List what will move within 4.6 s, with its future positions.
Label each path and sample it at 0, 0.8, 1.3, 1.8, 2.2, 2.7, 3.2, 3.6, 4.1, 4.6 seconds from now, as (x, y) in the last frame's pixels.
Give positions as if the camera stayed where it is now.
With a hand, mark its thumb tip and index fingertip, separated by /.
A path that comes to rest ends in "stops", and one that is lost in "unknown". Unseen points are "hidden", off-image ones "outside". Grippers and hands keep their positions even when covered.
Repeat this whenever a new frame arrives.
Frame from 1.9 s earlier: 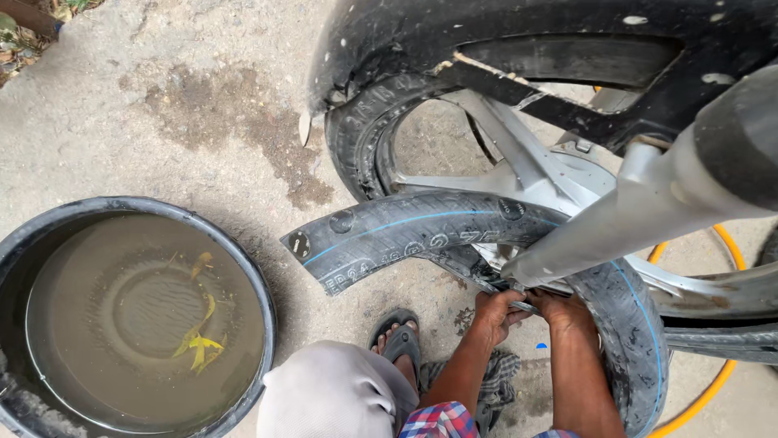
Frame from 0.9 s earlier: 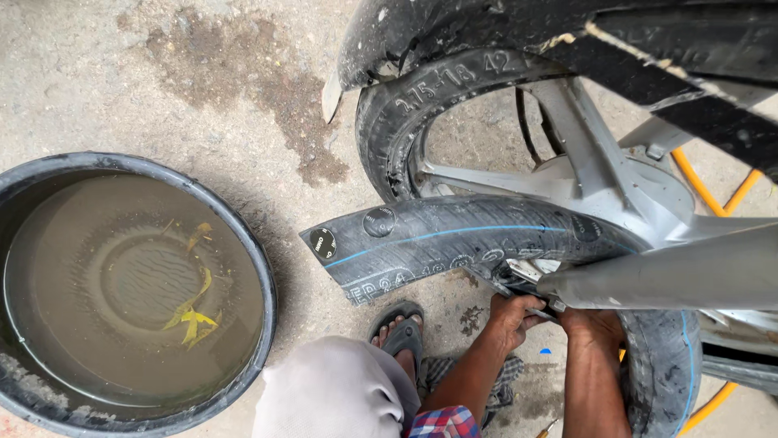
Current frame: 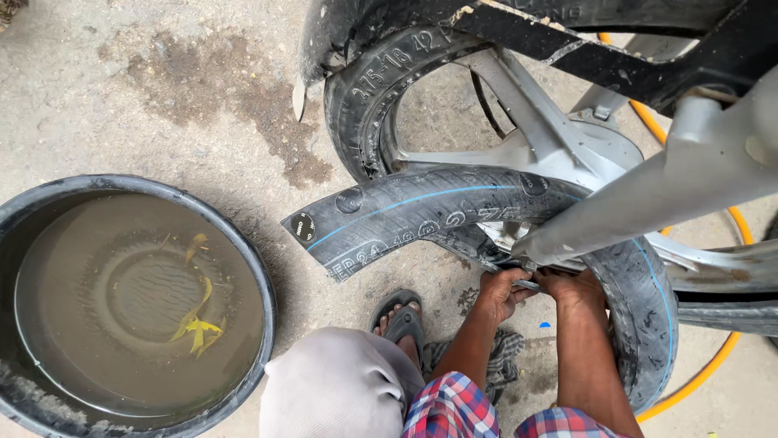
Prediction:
black inner tube with blue stripe: (517, 195) (545, 155) (718, 247) (718, 247) (718, 247) (718, 247) (647, 225) (660, 224) (661, 230) (651, 224)
left hand: (533, 268)/(532, 261) (488, 224)/(479, 223) (455, 279)/(433, 265) (502, 304)/(486, 281) outside outside (571, 279)/(573, 271) (575, 243)/(571, 238) (576, 245)/(569, 242) (568, 244)/(554, 243)
right hand: (572, 261)/(557, 245) outside (605, 348)/(604, 341) (640, 352)/(638, 352) outside (569, 399)/(569, 344) (692, 385)/(717, 349) (733, 403)/(750, 370) stops

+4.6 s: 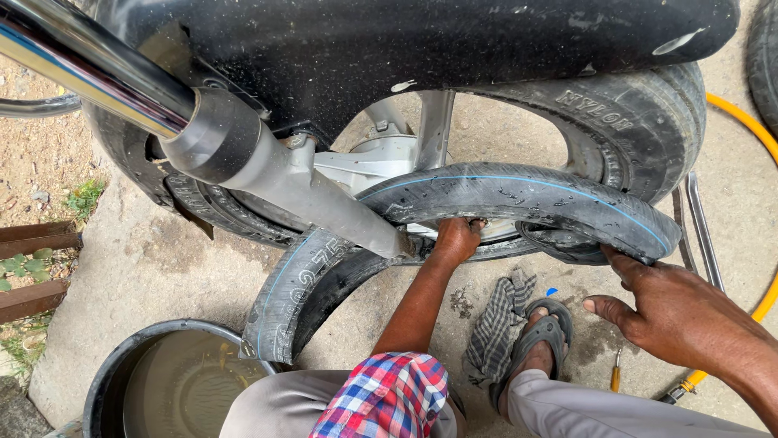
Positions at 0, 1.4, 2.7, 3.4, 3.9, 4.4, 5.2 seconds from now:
black inner tube with blue stripe: (468, 190) (482, 193) (481, 209) (468, 204) (475, 200) (475, 200) (393, 214)
left hand: (480, 224)/(475, 229) (483, 228)/(480, 223) (517, 297)/(511, 295) (372, 174)/(337, 146) (322, 208)/(301, 191) (354, 211)/(332, 194) (477, 277)/(472, 266)
right hand: (589, 307)/(619, 259) (592, 298)/(616, 256) (657, 213)/(635, 214) (492, 268)/(491, 263) (475, 192)/(480, 194) (464, 223)/(468, 219) (486, 259)/(484, 246)

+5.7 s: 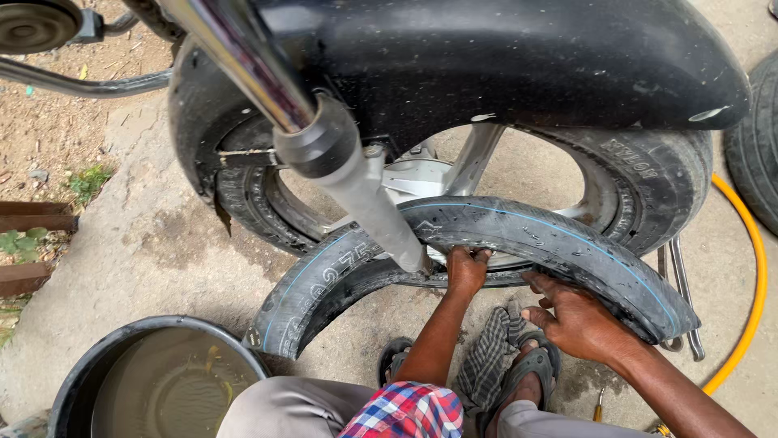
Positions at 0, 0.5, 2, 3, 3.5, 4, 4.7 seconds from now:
black inner tube with blue stripe: (480, 221) (493, 215) (494, 221) (474, 258) (311, 266) (291, 180) (291, 187)
motorcycle front wheel with tyre: (425, 183) (425, 183) (425, 183) (425, 183) (425, 183) (464, 193) (471, 203)
left hand: (487, 253)/(483, 254) (490, 257)/(482, 249) (493, 276)/(484, 274) (349, 238)/(319, 215) (200, 304)/(191, 309) (264, 274)/(259, 254) (256, 258)/(259, 253)
right hand: (523, 313)/(525, 275) (523, 323)/(523, 283) (536, 342)/(543, 310) (586, 301)/(610, 276) (496, 239)/(523, 221) (479, 294)/(472, 266) (553, 299)/(541, 282)

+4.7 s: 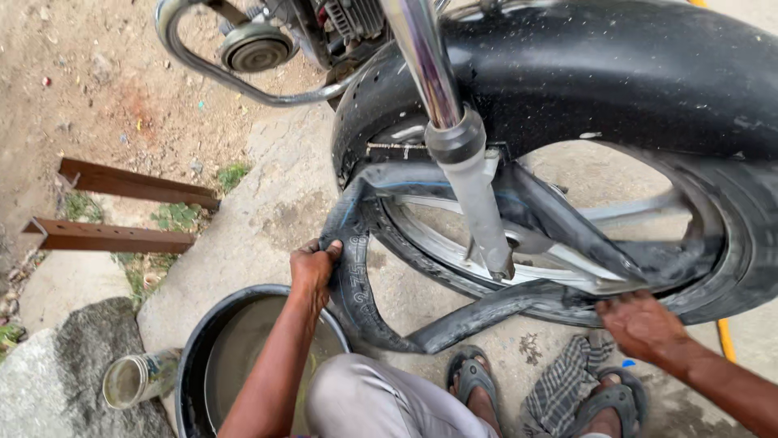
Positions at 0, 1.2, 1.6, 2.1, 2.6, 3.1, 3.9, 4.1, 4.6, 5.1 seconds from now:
black inner tube with blue stripe: (395, 179) (402, 183) (432, 216) (428, 223) (431, 230) (428, 225) (445, 234) (452, 236) (407, 237) (380, 204)
motorcycle front wheel with tyre: (535, 219) (525, 222) (528, 231) (521, 224) (516, 225) (510, 224) (529, 235) (538, 236) (514, 210) (518, 209)
left hand: (341, 244)/(342, 241) (371, 233)/(369, 228) (504, 310)/(499, 293) (509, 321)/(504, 291) (493, 319)/(498, 302) (557, 328)/(558, 286) (487, 285)/(477, 284) (445, 258)/(417, 238) (396, 262)/(394, 270) (340, 232)/(340, 229)
right hand: (613, 318)/(601, 301) (579, 259)/(599, 269) (594, 267)/(601, 271) (573, 291)/(580, 295) (583, 313)/(575, 281) (585, 307)/(584, 275) (562, 317)/(561, 304) (551, 324)/(550, 310) (643, 303)/(649, 298) (542, 295)/(535, 258)

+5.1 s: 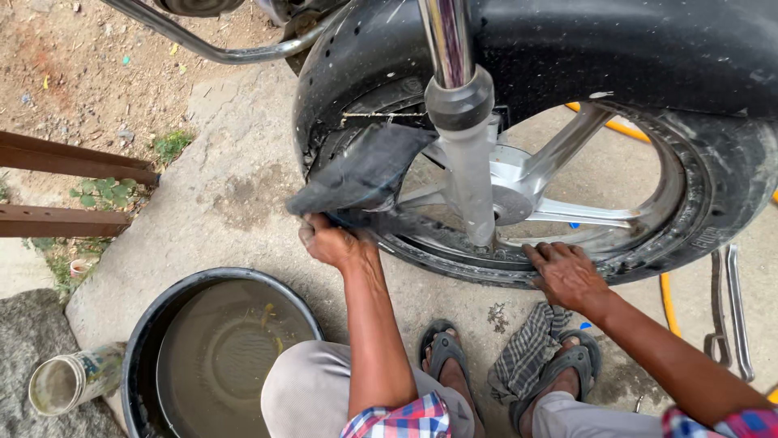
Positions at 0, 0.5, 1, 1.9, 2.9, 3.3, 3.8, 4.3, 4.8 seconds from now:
black inner tube with blue stripe: (365, 176) (386, 179) (384, 183) (387, 176) (393, 180) (391, 182) (369, 178) (383, 235) (372, 225)
motorcycle front wheel with tyre: (511, 189) (512, 192) (509, 201) (500, 197) (501, 198) (502, 201) (499, 189) (509, 188) (501, 202)
left hand: (318, 206)/(318, 203) (463, 265)/(461, 249) (466, 257)/(466, 245) (497, 294)/(504, 274) (483, 279)/(483, 272) (490, 288)/(487, 265) (375, 214)/(350, 207) (408, 259)/(389, 247) (449, 261)/(442, 253)
right hand: (529, 279)/(523, 240) (519, 274)/(521, 251) (533, 285)/(521, 261) (532, 287)/(538, 261) (548, 289)/(545, 277) (519, 287)/(526, 279) (546, 287)/(538, 281) (554, 268)/(538, 252) (507, 277)/(504, 252)

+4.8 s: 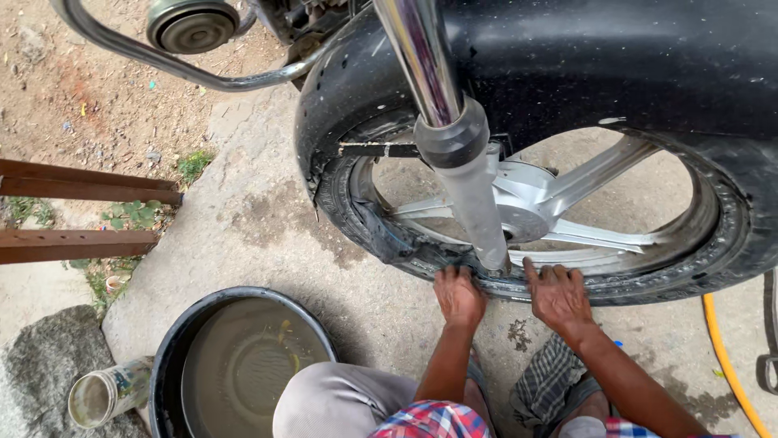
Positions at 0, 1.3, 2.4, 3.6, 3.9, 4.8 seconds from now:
black inner tube with blue stripe: (389, 240) (407, 237) (413, 246) hidden hidden hidden
motorcycle front wheel with tyre: (520, 209) (520, 204) (521, 212) (540, 220) (532, 225) (538, 234)
left hand: (470, 272)/(462, 265) (481, 297)/(478, 273) (461, 294)/(450, 285) (496, 327)/(487, 287) (474, 284)/(471, 275) (468, 304)/(458, 272)
right hand: (532, 286)/(526, 261) (543, 313)/(546, 292) (552, 308)/(542, 293) (474, 276)/(478, 284) (516, 294)/(513, 282) (494, 304)/(483, 290)

